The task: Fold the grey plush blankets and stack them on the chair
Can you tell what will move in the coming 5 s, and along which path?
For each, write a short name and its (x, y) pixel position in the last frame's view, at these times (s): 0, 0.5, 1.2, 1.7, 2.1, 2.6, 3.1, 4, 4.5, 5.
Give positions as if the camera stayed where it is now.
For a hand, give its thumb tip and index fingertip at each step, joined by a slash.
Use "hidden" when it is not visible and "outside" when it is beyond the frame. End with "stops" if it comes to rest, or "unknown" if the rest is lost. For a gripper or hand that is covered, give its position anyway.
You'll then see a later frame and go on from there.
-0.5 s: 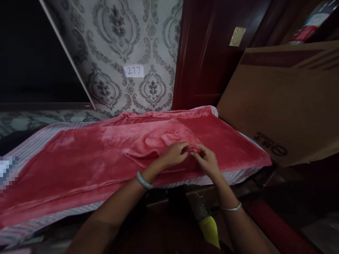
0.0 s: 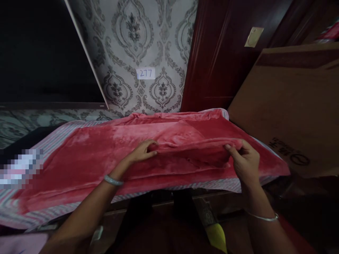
pink plush blanket: (148, 148) (150, 151) (156, 146) (154, 141) (157, 143) (163, 139) (163, 140) (163, 134) stops
left hand: (155, 151)/(157, 146) (142, 152)/(146, 153) (151, 118)/(151, 115) (173, 142)/(174, 137) (194, 163)/(199, 155) (201, 161)/(203, 162) (203, 160)/(202, 162) (196, 143)/(198, 139) (189, 136)/(188, 132) (186, 131)/(186, 133)
right hand: (225, 144)/(228, 147) (231, 165)/(232, 163) (229, 136)/(226, 132) (290, 138)/(289, 139) (291, 136)/(289, 132) (288, 152)/(287, 149) (263, 152)/(273, 150) (250, 140)/(251, 136) (243, 135)/(243, 134) (247, 131)/(245, 132)

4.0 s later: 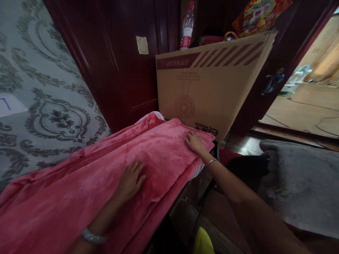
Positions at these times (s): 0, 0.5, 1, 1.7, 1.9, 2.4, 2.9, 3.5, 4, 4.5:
pink plush blanket: (90, 194) (93, 192) (92, 197) (101, 189) (104, 188) (97, 191) (97, 196) (98, 193) (105, 182) (115, 178)
left hand: (142, 174)/(144, 164) (132, 168)/(130, 162) (126, 165)/(127, 166) (138, 169)/(138, 159) (155, 186)/(159, 171) (155, 188)/(160, 172) (155, 192)/(164, 179) (158, 190)/(161, 179) (147, 178)/(151, 166) (125, 145)/(124, 146)
right hand: (185, 138)/(185, 133) (180, 135)/(180, 133) (181, 129)/(180, 130) (179, 136)/(180, 131) (186, 141)/(188, 136) (191, 140)/(194, 135) (180, 128)/(179, 123) (171, 123)/(173, 124) (169, 119)/(169, 119) (173, 110)/(172, 108)

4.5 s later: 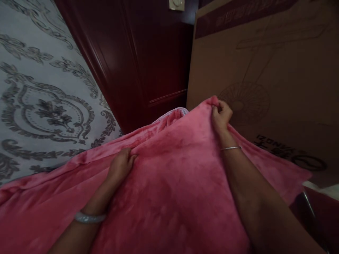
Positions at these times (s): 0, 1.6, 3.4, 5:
pink plush blanket: (114, 215) (125, 214) outside outside
left hand: (135, 155)/(135, 154) (148, 163)/(147, 149) (71, 224)/(71, 203) outside/(79, 224)
right hand: (214, 107)/(211, 103) (185, 126)/(185, 120) (120, 191)/(119, 176) (235, 172)/(234, 160)

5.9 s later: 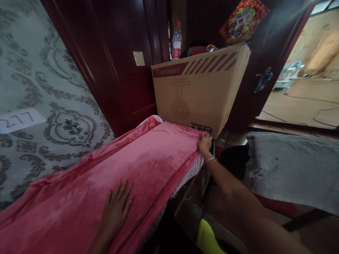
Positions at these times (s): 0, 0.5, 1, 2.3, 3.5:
pink plush blanket: (98, 198) (93, 210) (85, 220) (63, 246) (68, 243)
left hand: (128, 199)/(131, 186) (129, 199)/(132, 186) (130, 200)/(132, 188) (109, 190)/(100, 179) (117, 207)/(113, 189)

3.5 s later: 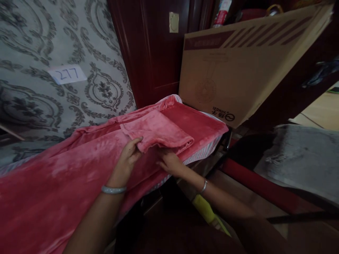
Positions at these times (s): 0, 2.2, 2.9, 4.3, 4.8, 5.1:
pink plush blanket: (109, 166) (134, 157) (122, 166) (118, 167) (117, 166) (115, 167)
left hand: (142, 153)/(140, 140) (152, 116)/(149, 117) (135, 126)/(131, 129) (137, 129)/(132, 122) (159, 139)/(152, 131) (159, 140)/(153, 131)
right hand: (158, 161)/(155, 153) (185, 152)/(182, 153) (179, 152)/(178, 153) (175, 162)/(174, 168) (161, 126)/(159, 120) (161, 131)/(159, 125)

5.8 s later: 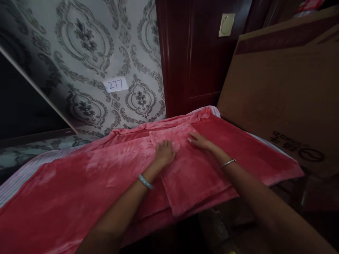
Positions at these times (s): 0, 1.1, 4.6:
pink plush blanket: (135, 173) (139, 171) (145, 181)
left hand: (177, 150)/(170, 141) (167, 142)/(160, 135) (104, 221)/(113, 204)
right hand: (188, 140)/(186, 133) (181, 135)/(180, 129) unknown

